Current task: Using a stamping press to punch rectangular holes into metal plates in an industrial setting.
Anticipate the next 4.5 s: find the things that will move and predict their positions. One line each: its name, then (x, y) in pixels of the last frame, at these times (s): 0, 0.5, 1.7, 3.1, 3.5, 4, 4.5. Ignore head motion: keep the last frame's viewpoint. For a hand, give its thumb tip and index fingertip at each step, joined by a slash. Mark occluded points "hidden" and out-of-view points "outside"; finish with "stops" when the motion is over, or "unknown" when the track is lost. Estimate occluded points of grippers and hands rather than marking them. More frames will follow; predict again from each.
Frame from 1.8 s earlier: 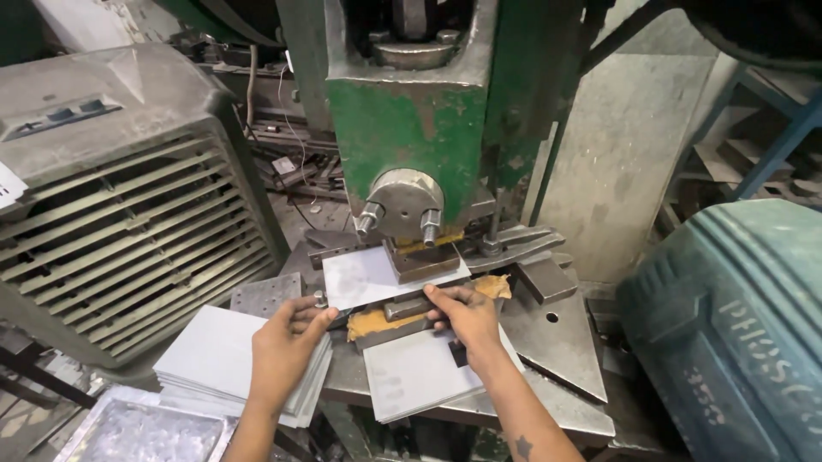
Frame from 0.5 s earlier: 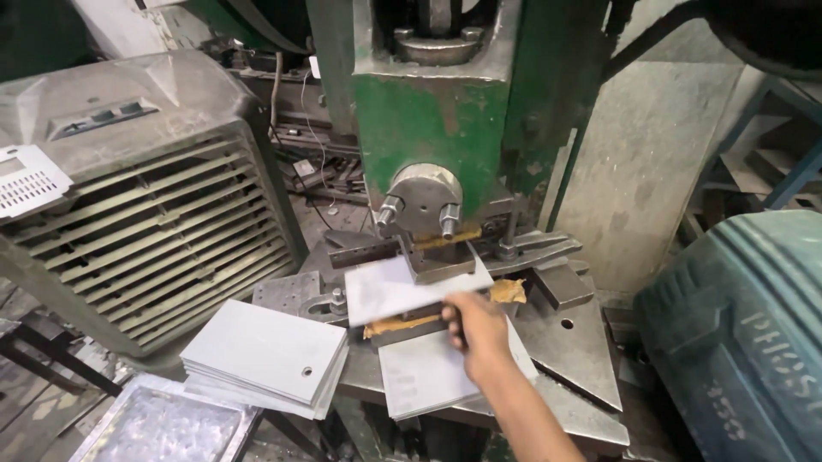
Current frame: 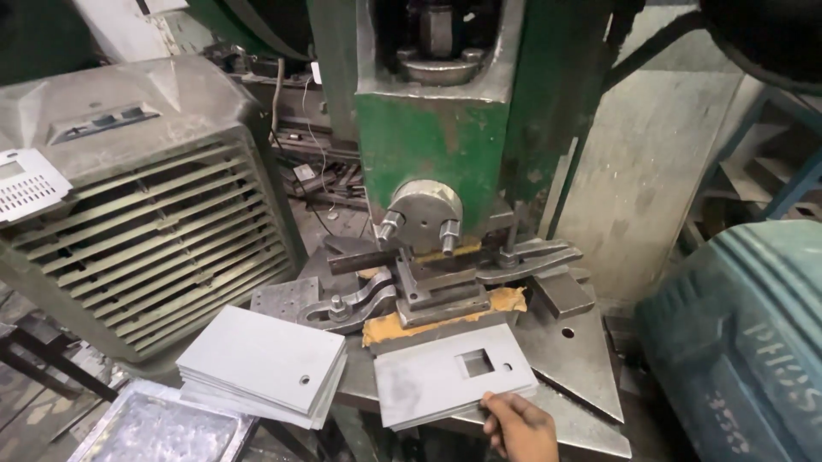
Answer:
grey rectangular metal plate: (262, 355) (262, 355) (397, 326) (409, 283) stops
right hand: (492, 392)/(488, 405) (476, 394)/(474, 419) (441, 370)/(438, 364) (447, 297)/(456, 314) stops

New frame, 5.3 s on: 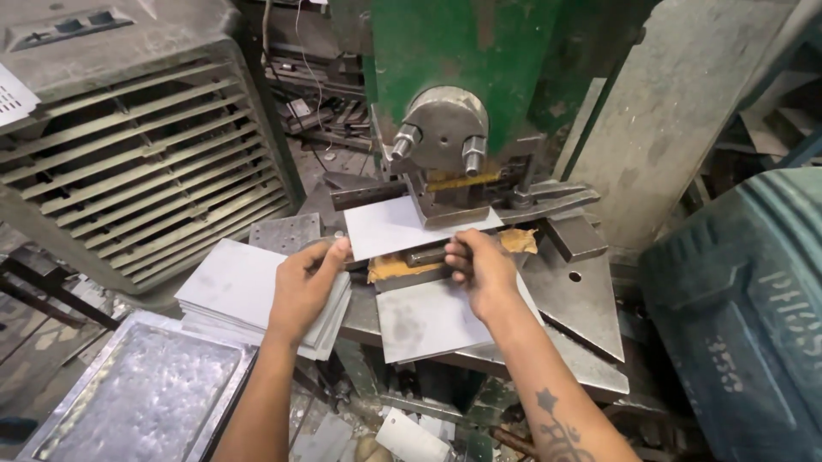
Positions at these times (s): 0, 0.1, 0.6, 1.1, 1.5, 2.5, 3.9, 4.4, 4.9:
grey rectangular metal plate: (419, 226) (427, 240) (455, 310) (453, 311) (445, 317) stops
grey rectangular metal plate: (252, 286) (252, 286) (265, 289) (245, 304) (242, 310) (408, 222) (412, 220) stops
left hand: (342, 244)/(345, 252) (333, 237)/(343, 252) (273, 242)/(249, 229) (168, 327)/(158, 335) (125, 347)/(148, 356) (346, 257)/(343, 252) (356, 257)/(334, 253) (352, 248)/(337, 252) (339, 248)/(345, 250)
right hand: (463, 236)/(458, 240) (472, 250)/(469, 254) (488, 330)/(486, 347) (482, 332)/(477, 354) (478, 339)/(473, 361) (449, 237)/(447, 246) (455, 235)/(456, 247) (458, 232)/(460, 249) (462, 236)/(457, 248)

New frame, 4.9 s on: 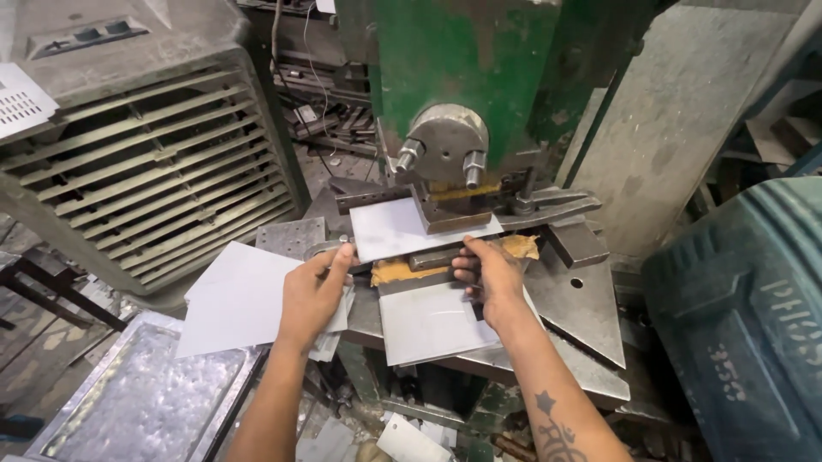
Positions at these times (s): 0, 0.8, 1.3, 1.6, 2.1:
grey rectangular metal plate: (423, 226) (456, 314) stops
left hand: (349, 249)/(354, 252) (224, 263)/(229, 262) (172, 321)/(189, 329) (162, 334)/(182, 341) (152, 329)/(162, 336)
right hand: (470, 239)/(465, 251) (491, 335)/(486, 344) (479, 344)/(474, 359) stops

